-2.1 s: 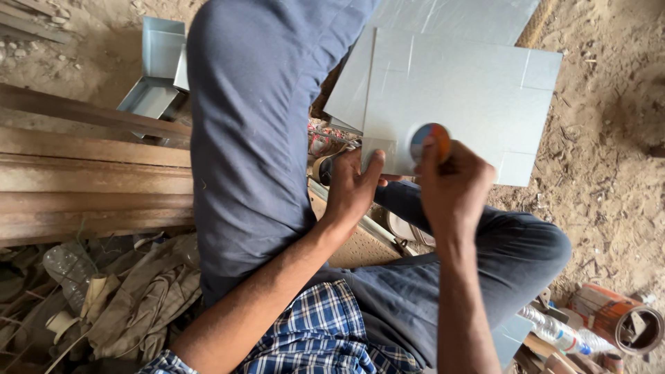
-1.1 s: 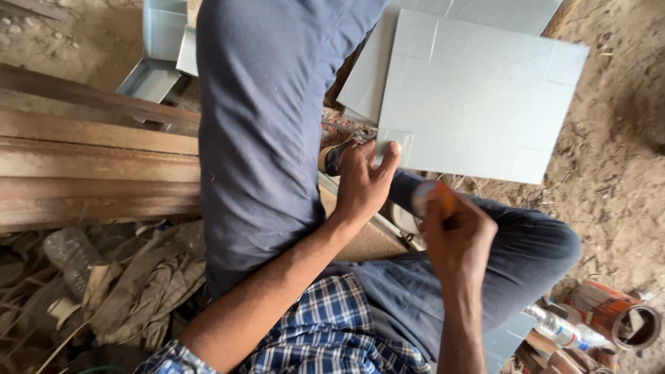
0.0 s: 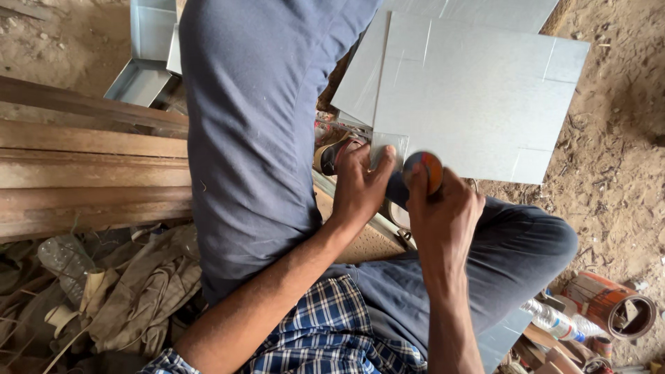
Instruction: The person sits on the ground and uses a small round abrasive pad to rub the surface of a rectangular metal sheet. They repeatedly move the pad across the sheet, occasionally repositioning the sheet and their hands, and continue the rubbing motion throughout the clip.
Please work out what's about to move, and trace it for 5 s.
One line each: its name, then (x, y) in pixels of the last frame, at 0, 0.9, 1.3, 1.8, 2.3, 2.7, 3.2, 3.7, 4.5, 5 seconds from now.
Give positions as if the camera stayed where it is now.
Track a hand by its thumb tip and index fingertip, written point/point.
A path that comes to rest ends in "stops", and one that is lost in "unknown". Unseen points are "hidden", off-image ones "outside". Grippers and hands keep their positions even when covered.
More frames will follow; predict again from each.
round orange and blue abrasive disc: (423, 172) (425, 165) (429, 135) (429, 144) (420, 154) (442, 126) (415, 135) (393, 138) (406, 143) (373, 150)
small square metal template: (388, 150) (387, 148) (387, 148) (390, 150) (384, 152) (382, 153) (386, 153) (387, 154) (385, 155) (378, 162)
right hand: (418, 163)/(419, 190) (422, 152)/(426, 177) (422, 127)/(422, 158) (424, 136)/(426, 169) (417, 144)/(417, 171) (449, 133)/(440, 126) (411, 143)/(412, 133) (402, 143)/(402, 135) (415, 147)/(403, 134) (399, 155)/(383, 145)

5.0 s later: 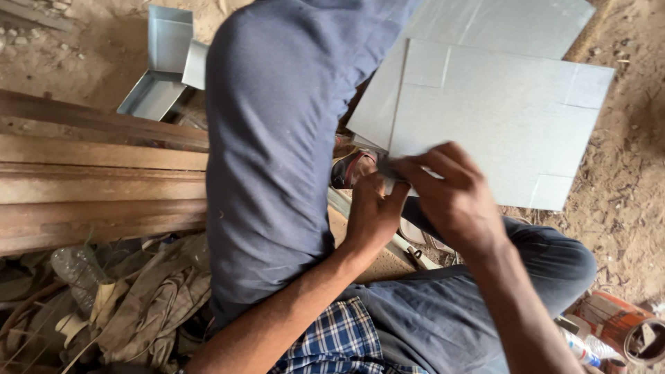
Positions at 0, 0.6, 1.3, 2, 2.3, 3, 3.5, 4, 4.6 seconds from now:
round orange and blue abrasive disc: (391, 169) (404, 167) (476, 200) (411, 239) (405, 236) (412, 227) (420, 226) stops
small square metal template: (395, 181) (394, 174) (377, 166) (409, 246) (400, 242) (404, 233) (412, 232) stops
metal sheet with scribed corners: (496, 123) (491, 120) (507, 127) (507, 127) (468, 123) outside outside outside (449, 360)
left hand: (408, 175)/(407, 182) (398, 180)/(408, 178) (376, 169)/(371, 153) (405, 236)/(410, 246) (399, 234)/(405, 245) (403, 224)/(405, 238) (412, 225)/(415, 228) (414, 224)/(414, 225) (414, 223)/(413, 221)
right hand: (417, 175)/(401, 164) (423, 175)/(407, 159) (479, 201)/(489, 183) (542, 216)/(546, 208) (591, 125)/(581, 117) outside outside outside outside

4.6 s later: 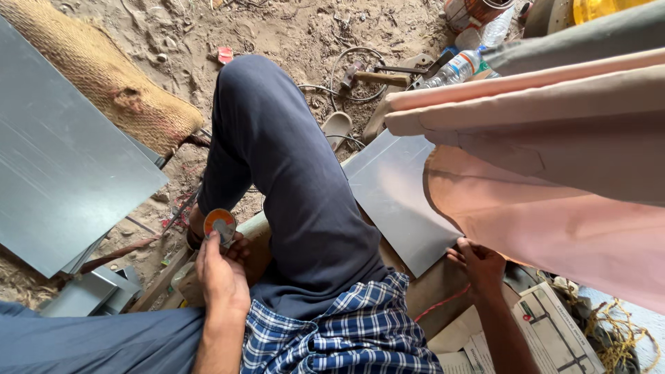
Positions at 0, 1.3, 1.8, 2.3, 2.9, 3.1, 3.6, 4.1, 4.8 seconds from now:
round orange and blue abrasive disc: (220, 225) (215, 225) (212, 227) (199, 227) (280, 216) (344, 154) (386, 93) (393, 98) (376, 122)
small square metal template: (223, 234) (220, 233) (217, 234) (203, 233) (278, 222) hidden hidden hidden hidden
metal sheet with scribed corners: (410, 197) (407, 181) (403, 179) (413, 174) (415, 177) (418, 179) (409, 178) (410, 175) (415, 178)
left hand: (213, 233)/(222, 225) (208, 234)/(220, 227) (205, 236)/(217, 231) (193, 239)/(203, 232) (270, 219)/(283, 212) (331, 154)/(343, 137) (378, 80)/(379, 93) (384, 80)/(384, 90) (363, 128)/(366, 130)
right hand: (461, 239)/(462, 238) (392, 188)/(391, 152) (389, 186)/(387, 151) (460, 130)/(455, 123) (473, 133)/(465, 124) (500, 154)/(496, 145) (459, 204)/(451, 201) (456, 194)/(453, 193) (460, 190)/(458, 182)

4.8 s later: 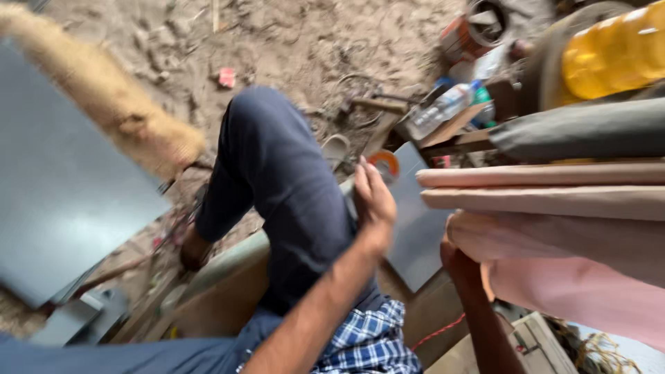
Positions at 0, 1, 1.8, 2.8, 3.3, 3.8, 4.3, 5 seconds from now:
round orange and blue abrasive disc: (381, 166) (376, 225) (241, 246) (31, 337) (68, 313) (69, 313) (93, 299) (104, 297)
metal sheet with scribed corners: (412, 218) (406, 228) (379, 227) stops
scratched rectangular metal sheet: (57, 177) (57, 177) (57, 177) (57, 177) (119, 178) (121, 179) (118, 173) (118, 163)
left hand: (369, 172)/(370, 172) (361, 225)/(357, 218) (226, 238)/(238, 242) (28, 334)/(18, 314) (33, 339)/(32, 314) (32, 339)/(44, 308) (64, 323)/(87, 299) (77, 315)/(109, 297)
right hand: (456, 236)/(454, 227) (419, 160)/(418, 138) (288, 164)/(257, 159) (151, 245)/(139, 196) (153, 234)/(146, 189) (146, 249)/(133, 193) (145, 251)/(118, 185) (160, 238)/(130, 171)

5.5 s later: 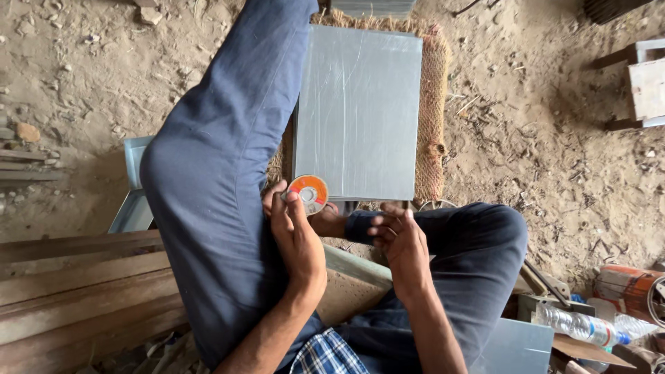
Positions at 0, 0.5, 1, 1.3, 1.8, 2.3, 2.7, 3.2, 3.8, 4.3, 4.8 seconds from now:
round orange and blue abrasive disc: (308, 194) (302, 210) (304, 215) (300, 219) (290, 212) (264, 209) (254, 203) (273, 210) (321, 218) (360, 219) (386, 222)
small square metal template: hidden (301, 216) (303, 220) (299, 223) (291, 217) hidden hidden hidden (311, 224) (339, 218) (327, 217)
scratched rectangular metal sheet: (359, 114) (358, 113) (362, 113) (361, 113) (360, 115) (328, 128) (327, 119) (340, 119) (361, 125) stops
left hand: (291, 194)/(288, 179) (282, 213)/(296, 203) (285, 211)/(304, 206) (284, 214)/(298, 204) (275, 209)/(292, 197) (256, 190)/(273, 180) (244, 194)/(268, 181) (262, 197)/(284, 196) (310, 216)/(317, 217) (347, 221)/(340, 226) (328, 215)/(328, 217)
right hand: (410, 213)/(385, 211) (397, 209)/(375, 204) (408, 223)/(383, 200) (417, 219)/(387, 200) (395, 231)/(374, 215) (375, 223)/(362, 219) (373, 218)/(360, 218) (373, 217)/(360, 216) (390, 219)/(382, 207) (360, 221)/(362, 206) (389, 226)/(402, 211)

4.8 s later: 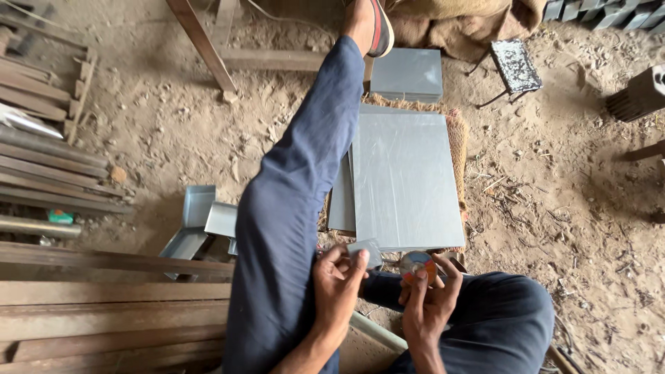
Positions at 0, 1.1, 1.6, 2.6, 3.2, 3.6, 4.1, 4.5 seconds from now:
round orange and blue abrasive disc: (418, 268) (427, 240) (415, 236) (438, 245) (425, 235) (421, 213) stops
small square metal template: (365, 255) (347, 248) (349, 253) (323, 250) (335, 245) (358, 239) stops
scratched rectangular metal sheet: (405, 181) (405, 181) (397, 170) (394, 179) stops
left hand: (366, 253)/(365, 255) (342, 247)/(343, 243) (344, 253)/(342, 254) (316, 253)/(320, 245) (333, 247)/(332, 240) (351, 239)/(347, 240) (326, 239)/(341, 231) (319, 239)/(336, 232)
right hand: (421, 271)/(433, 259) (425, 246)/(437, 225) (412, 236)/(421, 229) (454, 247)/(458, 236) (457, 240)/(466, 232) (430, 223)/(447, 206) (357, 267)/(363, 226) (360, 260)/(366, 227)

